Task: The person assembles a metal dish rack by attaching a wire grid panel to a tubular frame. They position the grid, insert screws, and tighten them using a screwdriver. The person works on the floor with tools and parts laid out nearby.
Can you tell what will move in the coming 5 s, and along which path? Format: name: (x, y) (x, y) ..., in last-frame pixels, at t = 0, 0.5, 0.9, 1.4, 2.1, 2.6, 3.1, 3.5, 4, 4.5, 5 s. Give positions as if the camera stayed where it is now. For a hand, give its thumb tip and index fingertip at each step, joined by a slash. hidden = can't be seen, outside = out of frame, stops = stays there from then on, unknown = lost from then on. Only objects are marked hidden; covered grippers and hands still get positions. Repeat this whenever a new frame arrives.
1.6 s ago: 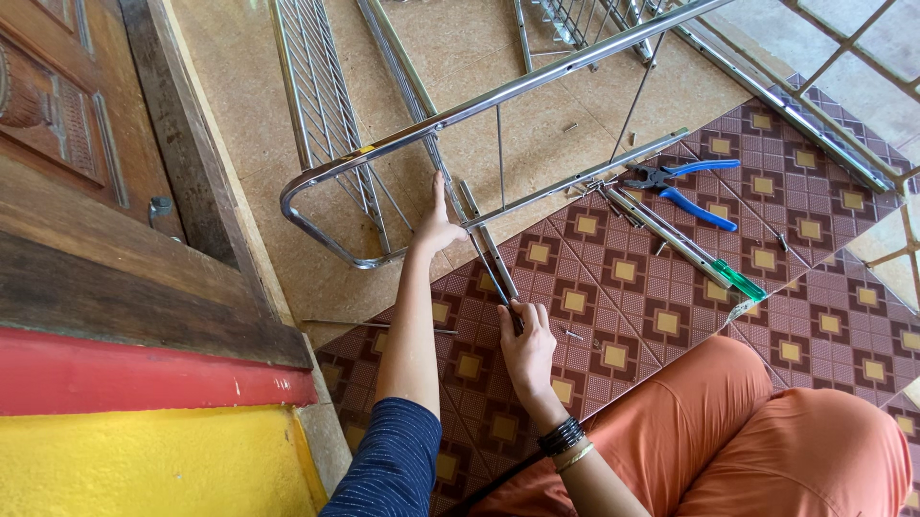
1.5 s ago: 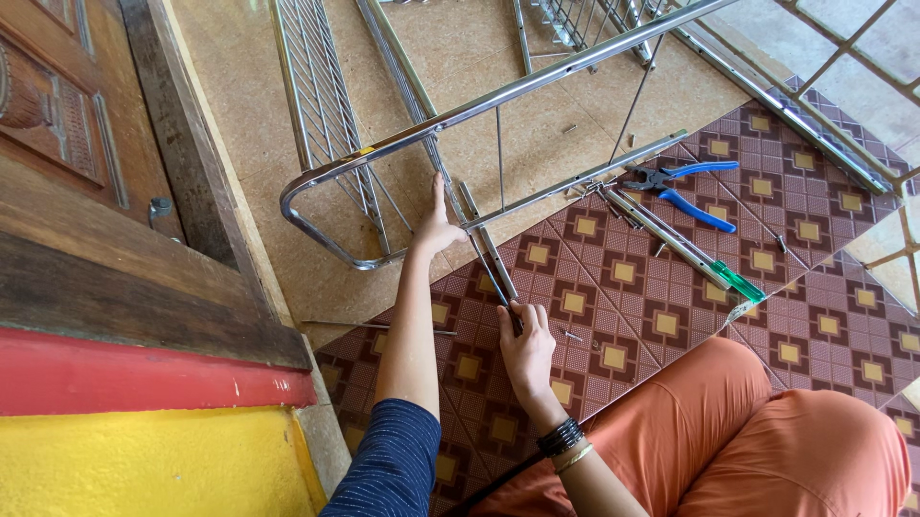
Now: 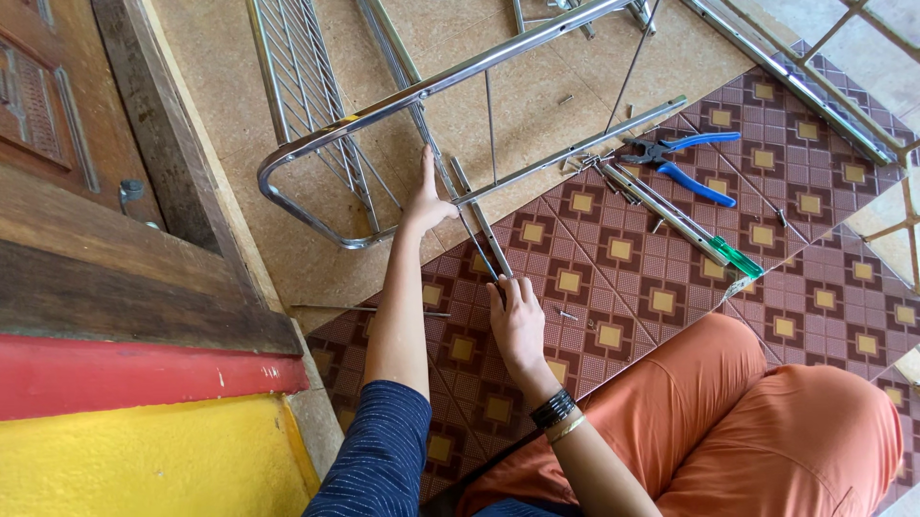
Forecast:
chrome dish rack frame with wire shelves: (430, 115) (428, 112) (426, 110) (428, 114) (428, 117) (431, 96) (427, 94) (421, 100) (418, 97) (417, 98) (414, 105)
dark-handled screwdriver: (492, 274) (492, 270) (492, 270) (493, 272) (494, 270) (509, 240) (502, 233) stops
left hand: (454, 212)/(425, 141) (451, 211)/(422, 139) (450, 212)/(421, 139) (451, 212)/(422, 141) (453, 211)/(425, 141) (454, 193)/(425, 125) (455, 185)/(422, 117) (450, 193)/(433, 168) (418, 189)/(425, 195) (431, 206)/(429, 193) (450, 201)/(410, 190)
right hand: (491, 283)/(503, 280) (492, 282)/(504, 278) (491, 284)/(504, 280) (492, 284)/(504, 282) (494, 282)/(506, 279) (512, 250)/(523, 246) (501, 249)/(523, 237) (503, 250)/(516, 246) (502, 251)/(515, 247) (502, 251)/(515, 247) (503, 248)/(513, 239)

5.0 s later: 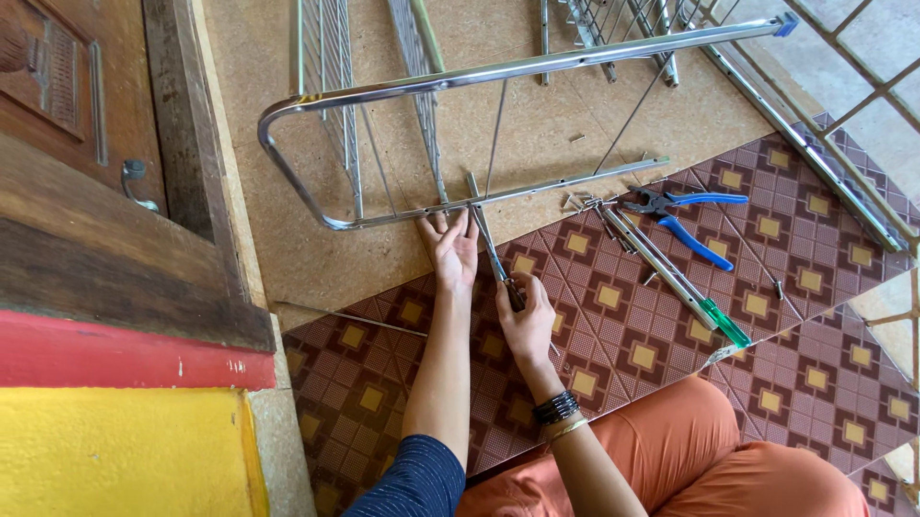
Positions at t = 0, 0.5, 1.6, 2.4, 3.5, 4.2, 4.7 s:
chrome dish rack frame with wire shelves: (437, 122) (442, 105) (442, 104) (446, 104) (448, 104) stops
left hand: (457, 225)/(418, 204) (462, 223)/(421, 197) (451, 214)/(427, 193) stops
right hand: (502, 285)/(514, 277) (490, 285)/(504, 278) (487, 282)/(498, 274) (493, 279)/(504, 276) (490, 282)/(500, 274) (497, 276)/(493, 277) (489, 276)/(504, 277)

